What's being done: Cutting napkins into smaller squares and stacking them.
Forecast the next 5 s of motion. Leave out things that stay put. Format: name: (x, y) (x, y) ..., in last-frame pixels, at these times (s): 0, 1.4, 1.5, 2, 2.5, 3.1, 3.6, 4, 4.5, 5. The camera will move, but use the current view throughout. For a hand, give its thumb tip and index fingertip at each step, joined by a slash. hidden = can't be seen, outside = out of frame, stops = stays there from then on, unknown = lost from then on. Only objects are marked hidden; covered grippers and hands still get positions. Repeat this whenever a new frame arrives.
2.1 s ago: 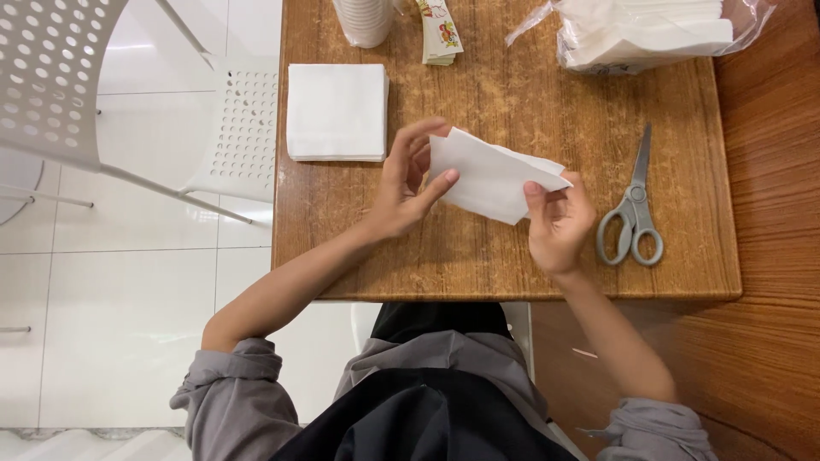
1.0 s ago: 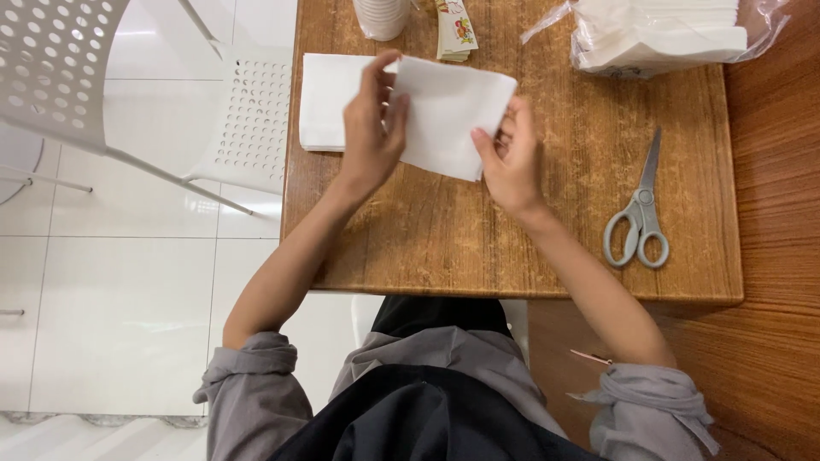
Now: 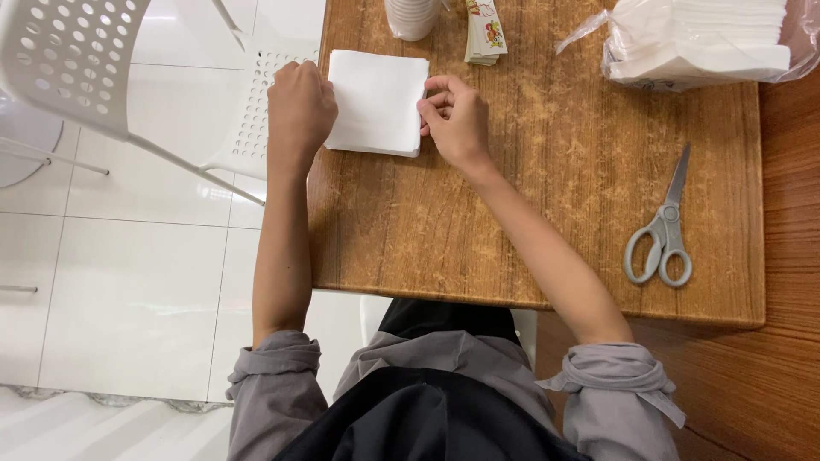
cut white napkin squares: (375, 100) (403, 111) stops
white paper napkin: hidden (717, 75) (717, 69) (722, 56) (724, 55) (722, 52) (736, 60) (745, 155) (543, 283) (494, 273)
clear plastic bag of napkins: (700, 41) (716, 46) (717, 44) (722, 39) (731, 38) (735, 33) (752, 32) (798, 93) stops
left hand: (323, 86)/(317, 100) (371, 160)/(373, 53) (373, 161)/(374, 53) (371, 161)/(372, 56) (372, 163)/(374, 57) (371, 164)/(373, 58) (391, 178)/(378, 53) (449, 141)/(422, 50) (491, 217)/(525, 166) (478, 239)/(519, 194)
right hand: (420, 105)/(423, 88) (753, 82)/(762, 68) (757, 67)/(758, 65) (758, 50)/(752, 60) (759, 47)/(757, 57) (757, 45)/(755, 55) (818, 40)/(808, 53) (802, 78)/outside (568, 246)/(551, 251) (623, 231)/(625, 228)

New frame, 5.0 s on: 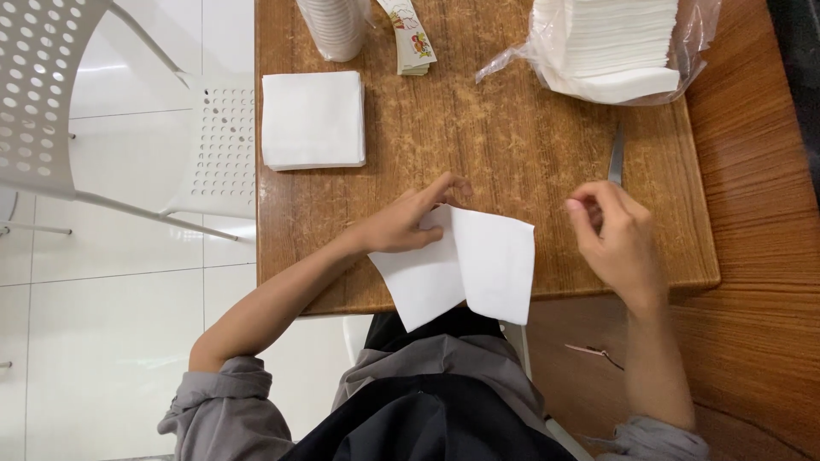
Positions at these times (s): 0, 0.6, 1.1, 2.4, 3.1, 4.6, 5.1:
white paper napkin: (457, 262) (435, 257) (465, 223) (476, 219) (475, 217) (476, 222) (475, 237)
gray scissors: (615, 173) (612, 269) (549, 325) (504, 288) (499, 284) stops
left hand: (438, 232)/(467, 184) (431, 214)/(435, 216) (435, 211)/(462, 191) (450, 253)/(474, 199) (448, 251)/(472, 196) (446, 260)/(476, 204) (455, 271)/(485, 213)
right hand: (570, 204)/(572, 202) (625, 316)/(643, 268) (558, 392)/(535, 325) (529, 376)/(494, 307) (525, 369)/(499, 311) (525, 363)/(498, 318) (521, 348)/(494, 309)

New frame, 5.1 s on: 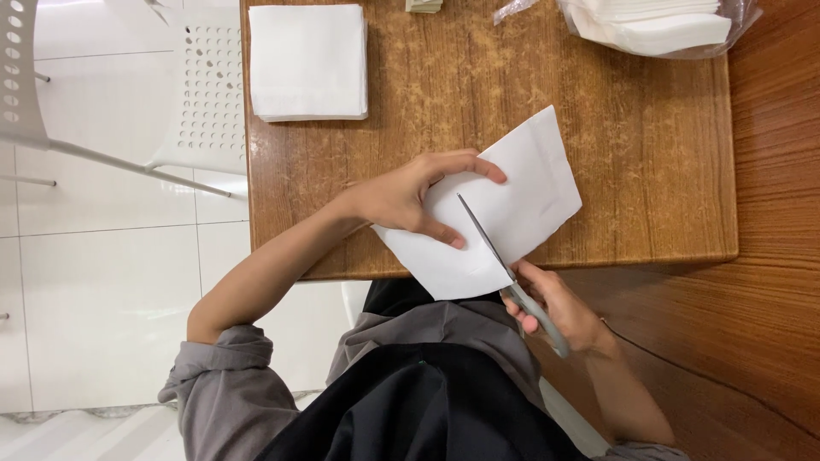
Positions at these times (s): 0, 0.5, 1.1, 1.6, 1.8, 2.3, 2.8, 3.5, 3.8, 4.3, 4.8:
white paper napkin: (484, 211) (482, 212) (479, 213) (482, 214) (485, 215) (488, 225) (490, 225) (487, 231) (475, 215) (478, 213) (490, 209)
gray scissors: (515, 284) (515, 279) (513, 278) (510, 275) (510, 275) (505, 271) (503, 271) (495, 270) (622, 187) (649, 158) (659, 175)
left hand: (460, 248)/(496, 184) (462, 247)/(499, 182) (460, 249)/(498, 183) (460, 249)/(501, 178) (460, 250)/(500, 178) (466, 257)/(507, 185) (465, 260)/(508, 184) (464, 259)/(508, 185) (463, 236)/(502, 166) (466, 222)/(501, 181) (469, 206)/(497, 134)
right hand: (528, 331)/(498, 284) (523, 319)/(497, 282) (512, 323)/(497, 282) (513, 320)/(503, 285) (507, 322)/(503, 291) (513, 319)/(492, 277) (506, 314)/(493, 276) (493, 321)/(494, 274) (607, 213)/(625, 193) (637, 179)/(667, 155) (544, 196)/(569, 159)

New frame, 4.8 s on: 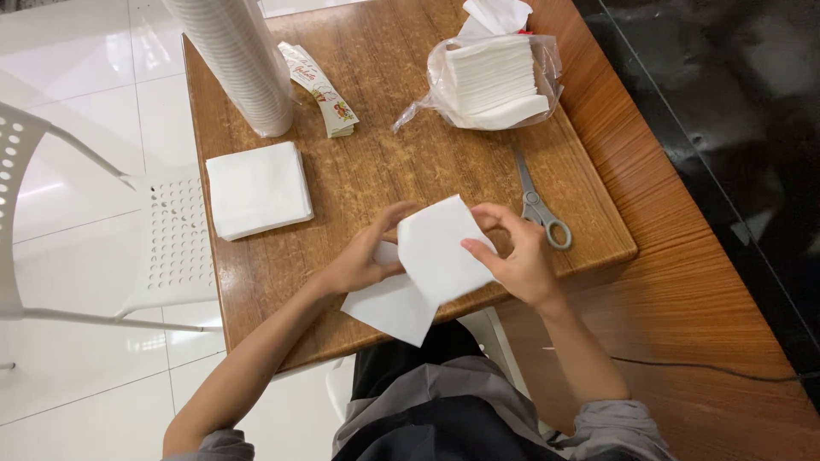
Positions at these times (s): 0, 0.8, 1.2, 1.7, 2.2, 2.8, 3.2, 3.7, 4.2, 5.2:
white paper napkin: (427, 265) (412, 259) (407, 244) (400, 194) (331, 168) (252, 181) (256, 182) (267, 181) stops
clear plastic bag of napkins: (493, 82) (493, 82) (493, 82) (493, 82) (493, 82) (493, 82) (493, 82) (493, 82) (496, 74) (490, 63)
left hand: (411, 268)/(415, 207) (385, 239)/(401, 237) (376, 216)/(390, 195) (390, 213)/(356, 165) (307, 176)/(287, 143) (225, 186)/(203, 163) (232, 187)/(207, 169) (238, 183)/(200, 160) (238, 157)/(208, 130) (263, 161)/(252, 145)
right hand: (463, 244)/(471, 212) (412, 286)/(427, 259) (415, 239)/(426, 213) (411, 192)/(429, 165) (378, 184)/(379, 176) (298, 189)/(303, 177) (302, 187)/(309, 174) (455, 110)/(449, 107) (534, 111)/(527, 90) (508, 84)/(518, 88)

